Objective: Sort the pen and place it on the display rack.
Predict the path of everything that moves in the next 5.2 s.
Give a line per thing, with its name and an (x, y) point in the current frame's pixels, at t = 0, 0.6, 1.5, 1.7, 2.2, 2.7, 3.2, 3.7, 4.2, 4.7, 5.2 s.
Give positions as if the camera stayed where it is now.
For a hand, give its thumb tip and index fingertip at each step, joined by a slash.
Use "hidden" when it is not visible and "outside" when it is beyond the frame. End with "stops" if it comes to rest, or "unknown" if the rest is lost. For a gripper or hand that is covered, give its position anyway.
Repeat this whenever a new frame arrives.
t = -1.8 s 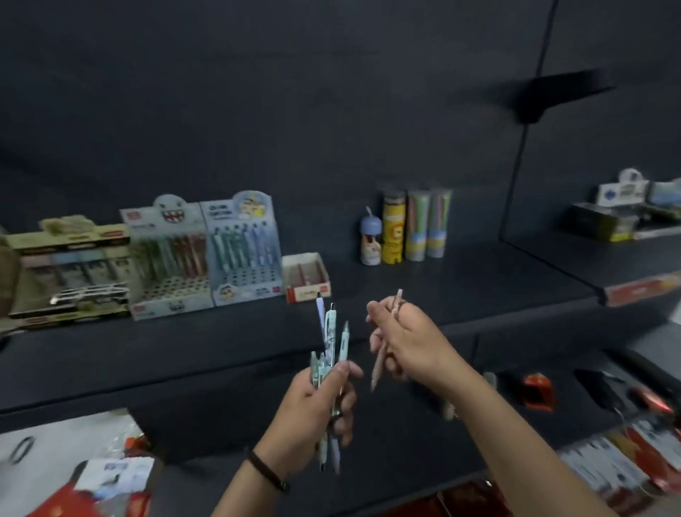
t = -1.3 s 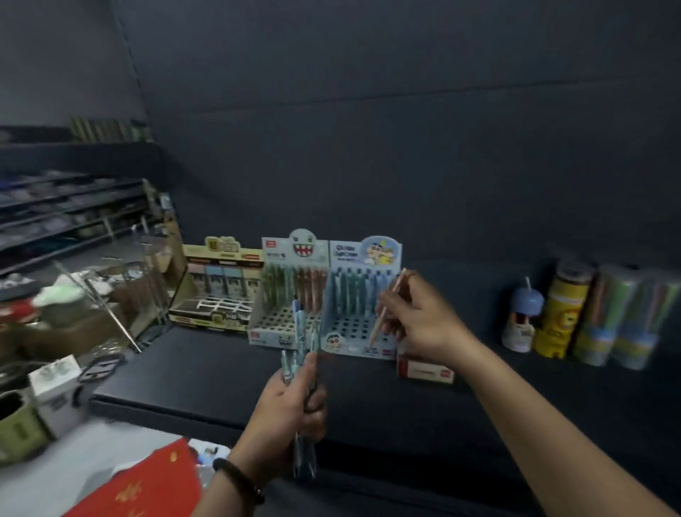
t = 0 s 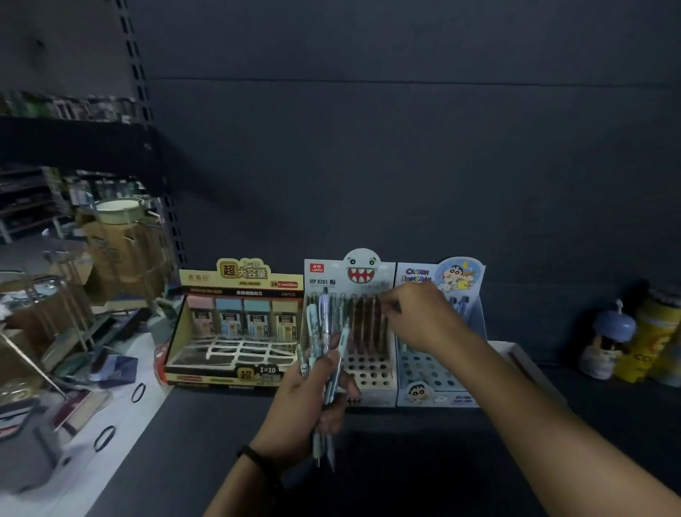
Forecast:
bunch of blue and green pens: (323, 373) (332, 363) (380, 370) (379, 375) (377, 374) (408, 382) (402, 385) (405, 380) (383, 387) (367, 392) (297, 377)
light blue pen: (338, 360) (410, 314) (471, 308) (442, 320) (418, 328) hidden hidden hidden hidden hidden hidden
lavender pen: hidden hidden hidden hidden (382, 338) (436, 332) (473, 316) (461, 326) hidden hidden hidden
teal pen: hidden hidden hidden hidden hidden hidden hidden hidden (421, 322) (429, 315) (359, 308)
left hand: (333, 353)/(346, 364) (352, 341)/(369, 345) (393, 345)/(410, 348) (392, 350)/(403, 353) (383, 355)/(399, 353) (428, 355)/(441, 352) (425, 365)/(413, 353) (413, 362)/(420, 349) (399, 362)/(399, 347) (380, 368)/(376, 351) (315, 352)/(319, 357)
right hand: (390, 303)/(385, 308) (406, 281)/(398, 281) (477, 288)/(487, 274) (442, 303)/(449, 293) (425, 308)/(415, 310) (435, 315)/(432, 324) (476, 292)/(482, 291) (462, 308)/(460, 310) (421, 314)/(427, 310) (435, 284)/(438, 287) (366, 274)/(369, 276)

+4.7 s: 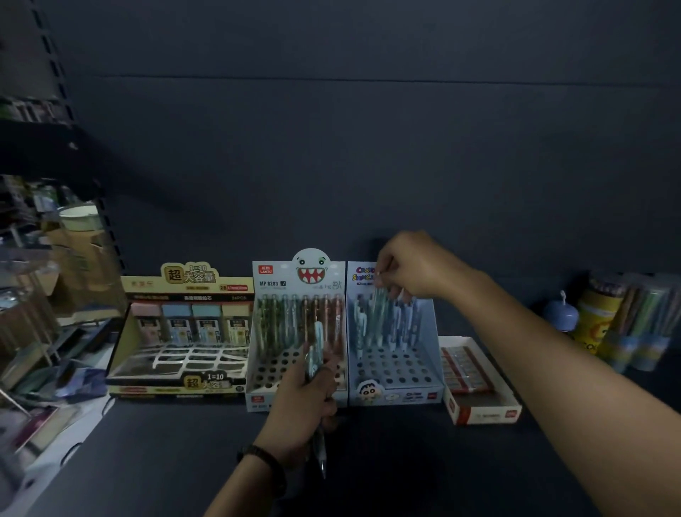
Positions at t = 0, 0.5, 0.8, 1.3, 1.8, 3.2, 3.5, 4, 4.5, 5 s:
bunch of blue and green pens: (317, 392) (241, 381) (237, 403) (237, 403) (241, 404) (334, 393) (332, 384) (332, 370) (347, 368) (345, 377)
teal pen: (378, 312) (301, 308) (288, 324) (281, 323) (289, 322) hidden hidden hidden hidden hidden
mint patterned pen: hidden hidden hidden hidden hidden hidden hidden (344, 345) (378, 326) (391, 313)
left hand: (330, 367)/(329, 351) (260, 355)/(266, 360) (254, 367)/(255, 370) (256, 371)/(256, 373) (256, 372)/(260, 367) (341, 367)/(353, 351) (336, 359)/(347, 344) (332, 338)/(342, 329) (354, 333)/(364, 328) (344, 361)/(356, 349)
right hand: (383, 281)/(386, 284) (308, 274)/(311, 275) (287, 298)/(290, 298) (279, 296)/(286, 295) (293, 310)/(298, 307) (389, 294)/(386, 295) (376, 292)/(375, 291) (375, 305)/(381, 310) (403, 337)/(405, 326) (408, 288)/(409, 280)

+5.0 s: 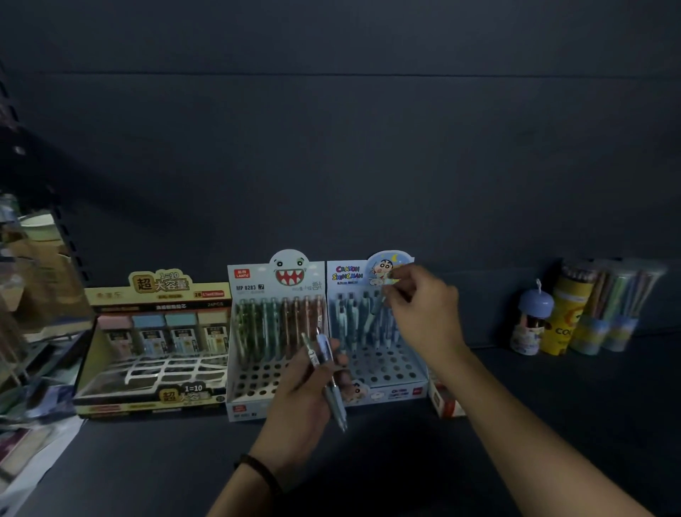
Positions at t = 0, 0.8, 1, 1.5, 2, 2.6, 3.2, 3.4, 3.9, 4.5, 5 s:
bunch of blue and green pens: (329, 379) (334, 376) (346, 371) (333, 363) (326, 353) (320, 353) hidden hidden hidden hidden hidden
mint patterned pen: (373, 311) (364, 324) hidden hidden hidden hidden hidden hidden hidden hidden hidden
lavender pen: hidden (343, 373) (367, 359) (412, 307) (402, 316) (400, 320) (398, 322) (398, 322) (398, 322) hidden hidden
gray-green pen: hidden hidden hidden hidden hidden hidden (285, 338) (280, 319) (261, 337) hidden hidden
left hand: (327, 363)/(339, 350) (336, 360)/(342, 344) (358, 350)/(366, 333) (335, 362)/(347, 351) (331, 373)/(341, 345) (321, 370)/(318, 344) (290, 382)/(281, 360) (267, 384)/(254, 360) (279, 445)/(270, 401) (358, 511)/(364, 497) unknown
right hand: (388, 285)/(390, 278) (368, 306)/(366, 308) (368, 333)/(373, 342) (415, 286)/(417, 266) (402, 293)/(403, 282) (404, 303)/(400, 298) (274, 329)/(290, 331) (276, 301)/(279, 279) (258, 322)/(260, 301) (406, 482)/(414, 471) unknown

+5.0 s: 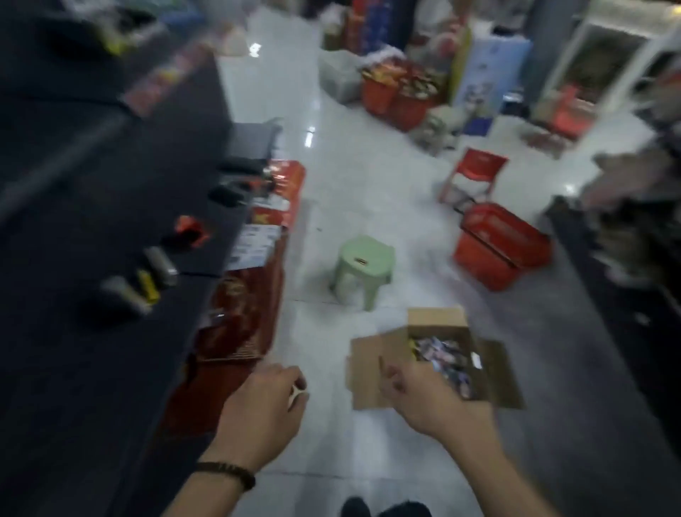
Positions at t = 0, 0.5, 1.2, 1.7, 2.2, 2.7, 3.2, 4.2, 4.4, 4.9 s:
bunch of pink and green pens: hidden hidden hidden (451, 384) (464, 373) (487, 291) (408, 231) outside outside hidden
left hand: (311, 389)/(305, 386) (434, 356)/(432, 355) (426, 383)/(426, 366) (424, 386)/(422, 370) (433, 367)/(435, 360) (450, 307)/(457, 311) (425, 223)/(432, 230) outside outside unknown
right hand: (383, 386)/(387, 389) (491, 388)/(494, 392) (439, 374)/(459, 393) (444, 379)/(445, 387) (453, 374)/(454, 374) (475, 286)/(473, 291) (422, 247)/(410, 242) outside unknown

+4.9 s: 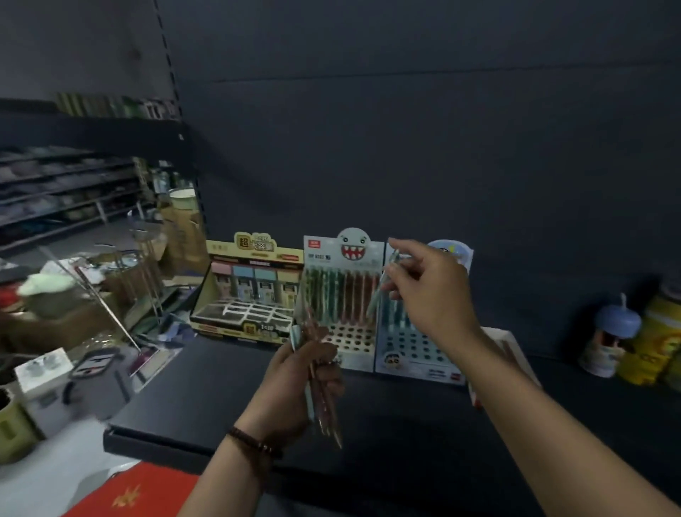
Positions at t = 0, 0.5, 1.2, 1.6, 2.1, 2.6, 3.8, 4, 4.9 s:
bunch of pink and green pens: (318, 384) (277, 348) (288, 340) (295, 343) (305, 345) (304, 350) (300, 341) (298, 342) (281, 332)
pale teal pen: (381, 286) (331, 293) hidden hidden hidden hidden hidden hidden hidden
pink pen: hidden hidden (308, 299) (360, 284) (355, 301) hidden hidden hidden hidden
pink pen: hidden hidden hidden hidden hidden (319, 326) (366, 296) (363, 301) hidden
left hand: (333, 351)/(328, 339) (287, 324)/(296, 317) (302, 311)/(315, 303) (305, 310)/(317, 300) (313, 325)/(323, 318) (317, 326)/(327, 316) (307, 320)/(318, 301) (307, 324)/(319, 302) (286, 304)/(293, 280)
right hand: (393, 264)/(391, 241) (333, 277)/(334, 268) (307, 280)/(312, 269) (368, 269)/(369, 253) (357, 289)/(356, 282) (317, 304)/(323, 309) (367, 277)/(370, 264) (371, 283)/(370, 286) (356, 259)/(359, 250)

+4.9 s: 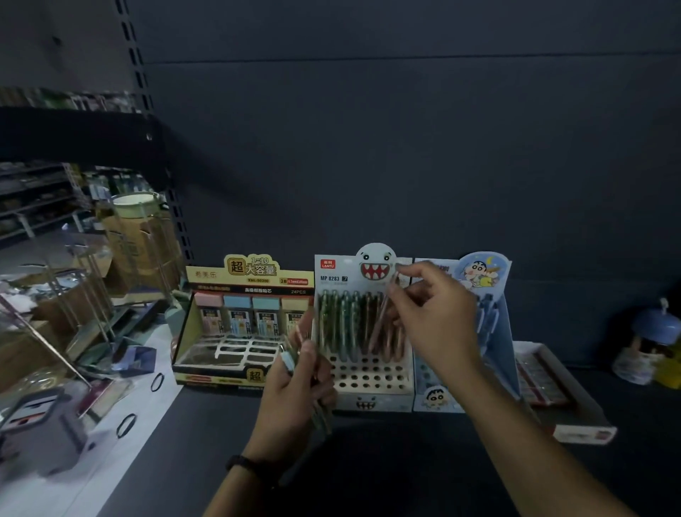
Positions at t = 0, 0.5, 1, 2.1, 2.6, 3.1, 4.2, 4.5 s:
bunch of pink and green pens: (306, 382) (322, 379) (325, 387) (310, 369) hidden hidden hidden hidden
brownish pink pen: (383, 311) (366, 328) hidden hidden hidden hidden hidden hidden
brownish pink pen: hidden (332, 361) (342, 366) (373, 328) hidden hidden hidden hidden
olive green pen: hidden hidden hidden (315, 350) (318, 331) (343, 321) hidden hidden
light blue pen: hidden hidden hidden hidden (307, 385) (289, 370) (367, 323) (454, 316)
left hand: (309, 345)/(312, 313) (330, 357)/(332, 331) (347, 370)/(347, 340) (303, 339)/(316, 334) (305, 340)/(317, 321) (289, 354)/(297, 352) (366, 361)/(362, 336) (445, 360)/(434, 330)
right hand: (393, 283)/(396, 272) (364, 309)/(364, 304) (329, 331)/(336, 322) (377, 304)/(375, 305) (360, 322)/(354, 330) (344, 290)/(353, 287) (369, 312)/(372, 292) (460, 302)/(466, 270)

